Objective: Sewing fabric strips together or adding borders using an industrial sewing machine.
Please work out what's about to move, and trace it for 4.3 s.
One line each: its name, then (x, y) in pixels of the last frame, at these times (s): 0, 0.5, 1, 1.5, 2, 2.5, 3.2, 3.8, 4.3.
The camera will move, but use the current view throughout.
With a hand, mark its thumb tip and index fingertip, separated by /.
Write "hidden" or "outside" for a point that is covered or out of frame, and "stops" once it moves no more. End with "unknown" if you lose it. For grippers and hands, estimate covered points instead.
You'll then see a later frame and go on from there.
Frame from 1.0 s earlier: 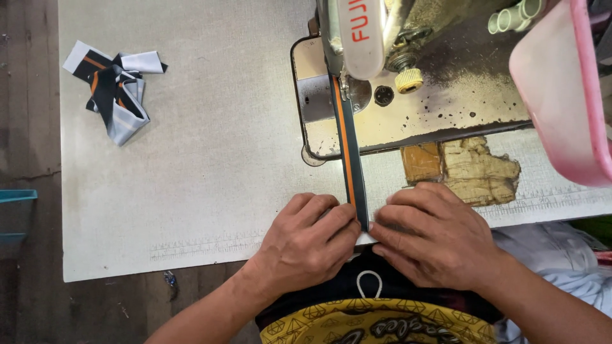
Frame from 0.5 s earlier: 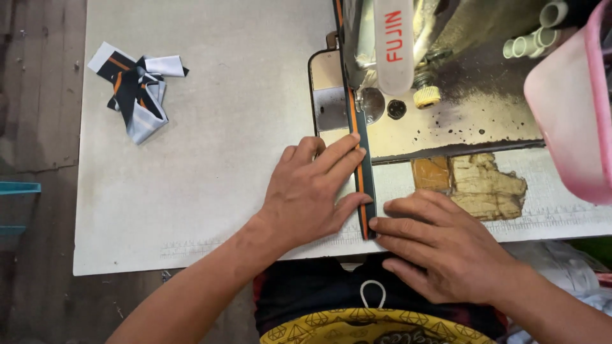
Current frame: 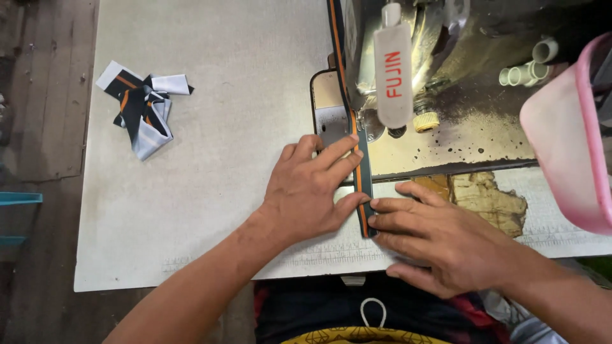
long black fabric strip with orange stripe: (356, 124) (351, 109) (351, 114) (351, 116) (348, 112) (348, 112) (348, 111) (347, 110) (347, 106)
left hand: (365, 198)/(357, 155) (364, 160)/(353, 118) (360, 142)/(351, 105) (355, 157)/(352, 151) (357, 161)/(351, 156) (357, 160)/(352, 156) (357, 161)/(352, 155) (343, 165)/(360, 166) (349, 184)/(354, 167)
right hand: (385, 272)/(374, 243) (379, 229)/(371, 203) (380, 203)/(369, 177) (381, 194)/(368, 175) (381, 195)/(371, 177) (379, 193)/(366, 171) stops

